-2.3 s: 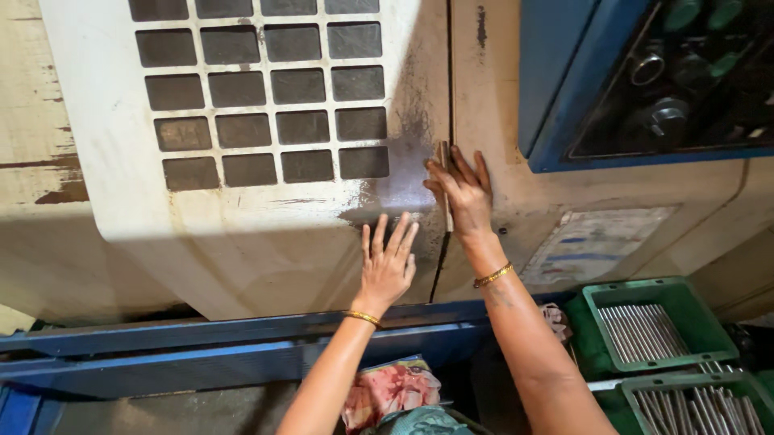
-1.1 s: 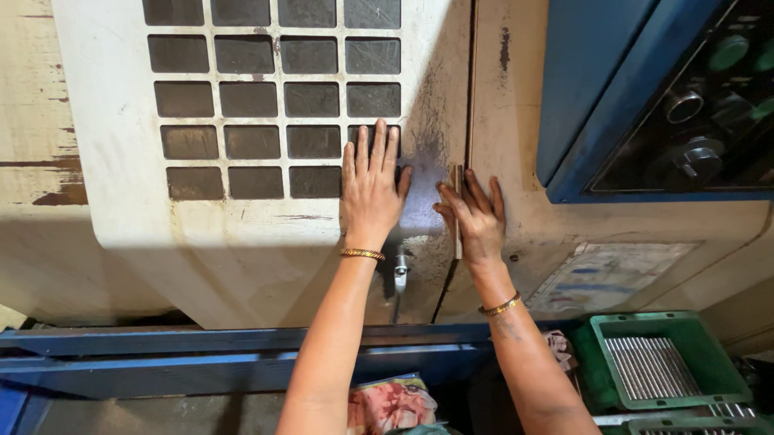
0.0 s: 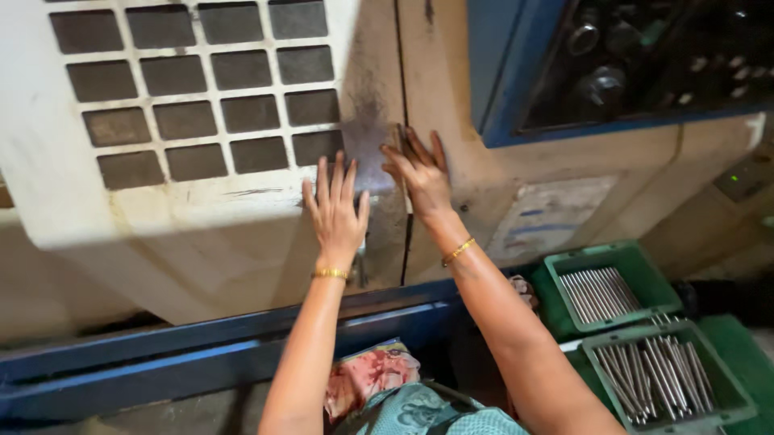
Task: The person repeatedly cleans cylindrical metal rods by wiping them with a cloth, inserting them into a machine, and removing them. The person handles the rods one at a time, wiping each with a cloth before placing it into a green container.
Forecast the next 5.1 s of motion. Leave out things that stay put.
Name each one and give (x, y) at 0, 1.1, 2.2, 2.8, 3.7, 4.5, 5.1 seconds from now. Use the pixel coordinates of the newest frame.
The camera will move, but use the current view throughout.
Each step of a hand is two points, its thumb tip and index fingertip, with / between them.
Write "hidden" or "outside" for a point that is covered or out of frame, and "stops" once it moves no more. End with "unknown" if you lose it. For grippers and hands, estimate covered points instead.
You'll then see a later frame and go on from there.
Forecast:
white sliding machine door with grid window: (224, 138) (224, 138) (224, 138) (224, 138) (224, 138) (224, 135) (104, 150)
dull steel rod: (403, 172) (390, 266) (400, 227) (432, 154) (420, 167) (426, 157) (441, 158)
left hand: (369, 197)/(354, 162) (397, 279)/(391, 254) (356, 259)/(364, 247) (374, 181)/(367, 149) (369, 178)/(351, 143) (360, 228)/(368, 187) (276, 249)/(279, 205)
right hand: (386, 167)/(386, 147) (374, 227)/(345, 268) (409, 197)/(378, 222) (406, 155)/(420, 128) (397, 166)/(408, 143) (406, 153)/(412, 132) (424, 149)/(428, 131)

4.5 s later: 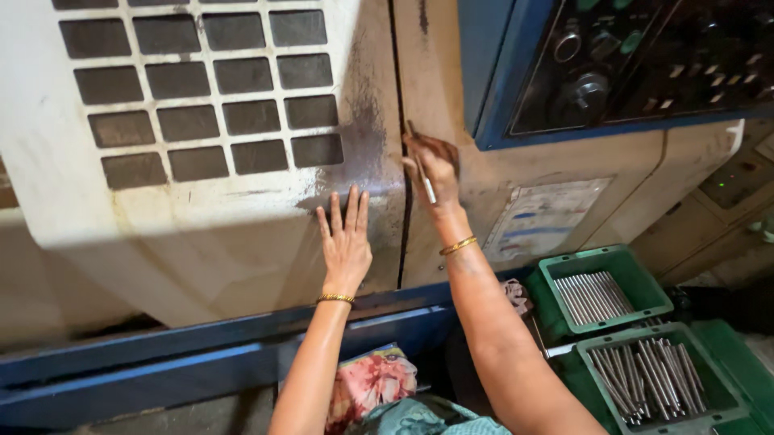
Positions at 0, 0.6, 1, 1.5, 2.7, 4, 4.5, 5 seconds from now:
white sliding machine door with grid window: (225, 140) (110, 154) (12, 168) outside outside stops
dull steel rod: (421, 163) (433, 165) (439, 167) (300, 178) (270, 190) (238, 182) (238, 179) (250, 171)
shiny machined steel rod: hidden hidden hidden (220, 157) (220, 157) (209, 184) (202, 183) (216, 182)
left hand: (356, 234)/(364, 192) (273, 254)/(276, 210) (204, 270)/(203, 226) (209, 183)/(170, 147) (195, 201)/(155, 161) (185, 204)/(141, 164) (184, 203)/(142, 162) (206, 195)/(168, 154)
right hand: (401, 160)/(408, 139) (418, 155)/(422, 139) (433, 153)/(432, 138) (282, 159)/(273, 159) (301, 146)/(279, 162) (223, 200)/(260, 165) (220, 196)/(257, 158) (236, 193)/(275, 153)

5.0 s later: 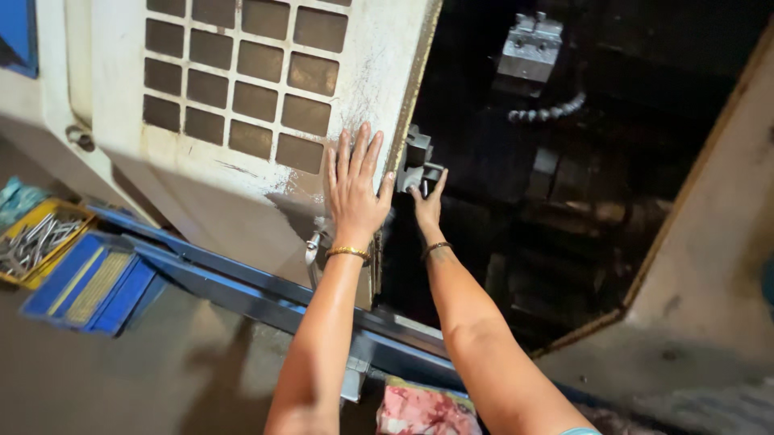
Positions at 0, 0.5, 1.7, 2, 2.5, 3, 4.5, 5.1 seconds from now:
white sliding machine door with grid window: (229, 114) (229, 114) (362, 143) (428, 163) (457, 175) (453, 184) stops
dull steel rod: (432, 167) (447, 160) hidden hidden hidden hidden hidden hidden
shiny machined steel rod: (426, 188) (511, 294) outside (621, 387) (577, 364) (467, 368) (386, 369) (387, 370)
left hand: (390, 177)/(379, 131) (368, 223)/(356, 188) (421, 287)/(410, 271) (463, 311)/(460, 299) (485, 336)/(489, 308) (419, 397)/(418, 385) (406, 362)/(405, 356) (400, 357)/(403, 353)
right hand: (405, 178)/(457, 154) (495, 278)/(494, 271) outside (619, 387)/(615, 350) (539, 347)/(537, 321) (478, 361)/(468, 323) (400, 365)/(394, 353) (400, 365)/(393, 354)

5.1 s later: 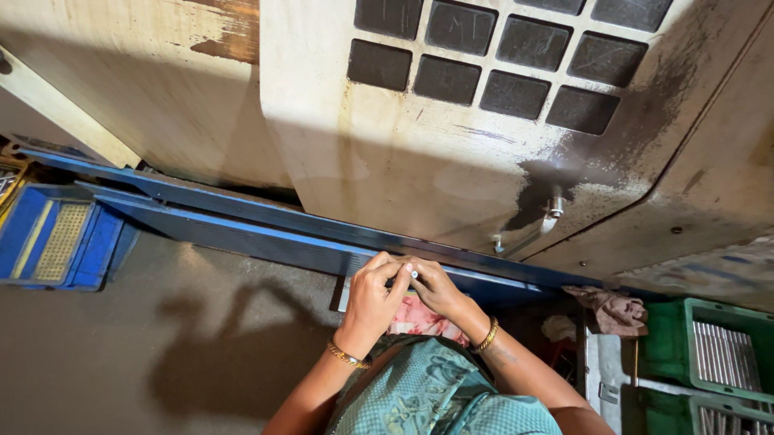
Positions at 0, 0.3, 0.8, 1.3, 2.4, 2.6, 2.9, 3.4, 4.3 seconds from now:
shiny machined steel rod: (414, 274) (416, 275) (637, 322) (419, 257) (440, 310) (445, 316) (460, 316) (524, 329) (576, 380)
left hand: (408, 266)/(410, 263) (410, 267)/(411, 264) (386, 262)/(386, 269) (414, 280)/(396, 244) (442, 309)/(444, 304) (445, 310)/(448, 306) (460, 322)/(462, 306) (517, 341)/(527, 316) (565, 383)/(569, 374)
right hand: (402, 276)/(395, 266) (404, 277)/(399, 268) (572, 310)/(557, 284) (427, 268)/(421, 257) (434, 315)/(430, 300) (437, 321)/(434, 306) (450, 326)/(447, 308) (519, 331)/(514, 321) (566, 364)/(582, 373)

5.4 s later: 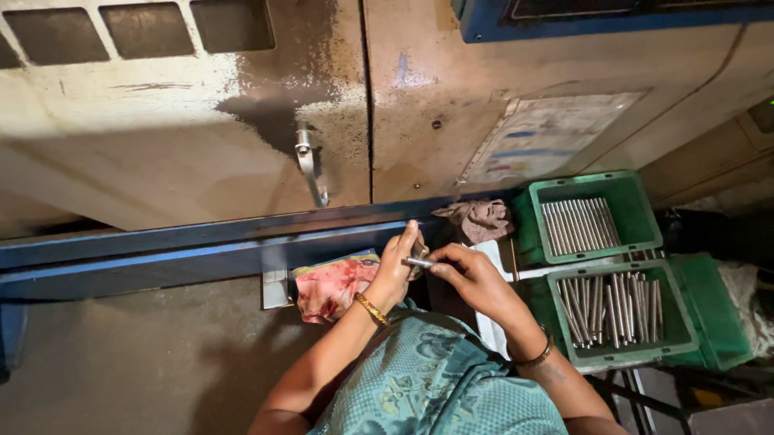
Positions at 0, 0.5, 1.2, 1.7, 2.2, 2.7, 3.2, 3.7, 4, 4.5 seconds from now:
shiny machined steel rod: (424, 263) (421, 262) (428, 254) (423, 255) (435, 257) (553, 269) (542, 266) (481, 251) (480, 270) (469, 243)
small metal gauge: (417, 253) (419, 251) (412, 248) (414, 249) (426, 252) (470, 288) hidden hidden hidden hidden
left hand: (412, 222)/(416, 250) (415, 224)/(417, 255) (407, 217)/(409, 242) (412, 216)/(413, 248) (434, 218)/(427, 248) (494, 281)/(491, 285) (510, 281)/(514, 280) (486, 259)/(486, 243) (480, 271)/(483, 259) (465, 248)/(464, 239)
right hand: (435, 269)/(432, 262) (432, 266)/(429, 265) (429, 266)/(434, 249) (428, 267)/(435, 252) (443, 262)/(443, 261) (559, 279)/(556, 277) (539, 285)/(543, 271) (476, 261)/(482, 251) (468, 268)/(470, 259) (478, 259)/(477, 246)

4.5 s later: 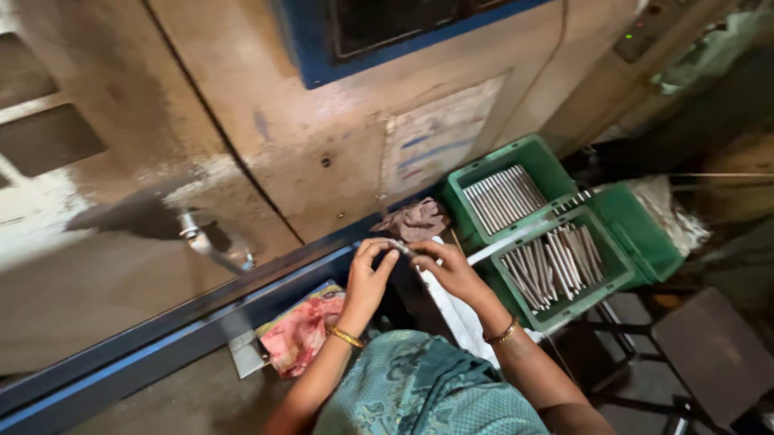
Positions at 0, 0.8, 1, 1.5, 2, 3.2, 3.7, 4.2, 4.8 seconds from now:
shiny machined steel rod: (404, 250) (523, 176) (519, 181) (530, 185) hidden hidden hidden hidden hidden
pinkish-brown wiping cloth: (414, 220) (414, 220) (414, 220) (414, 220) (411, 226) (405, 224) (378, 224) (370, 221) (394, 217)
left hand: (400, 257)/(397, 248) (477, 269)/(484, 224) (468, 269)/(482, 227) (466, 267)/(483, 228) (447, 279)/(451, 257) (354, 240)/(354, 225) (392, 224)/(394, 217) (339, 221)/(363, 208) (340, 235)/(319, 217)
right hand: (418, 261)/(414, 249) (514, 170)/(519, 156) (517, 179)/(517, 167) (513, 194)/(507, 188) (433, 210)/(422, 190) (423, 209)/(413, 207) (391, 210)/(375, 219) (428, 211)/(406, 202) (401, 209)/(394, 201)

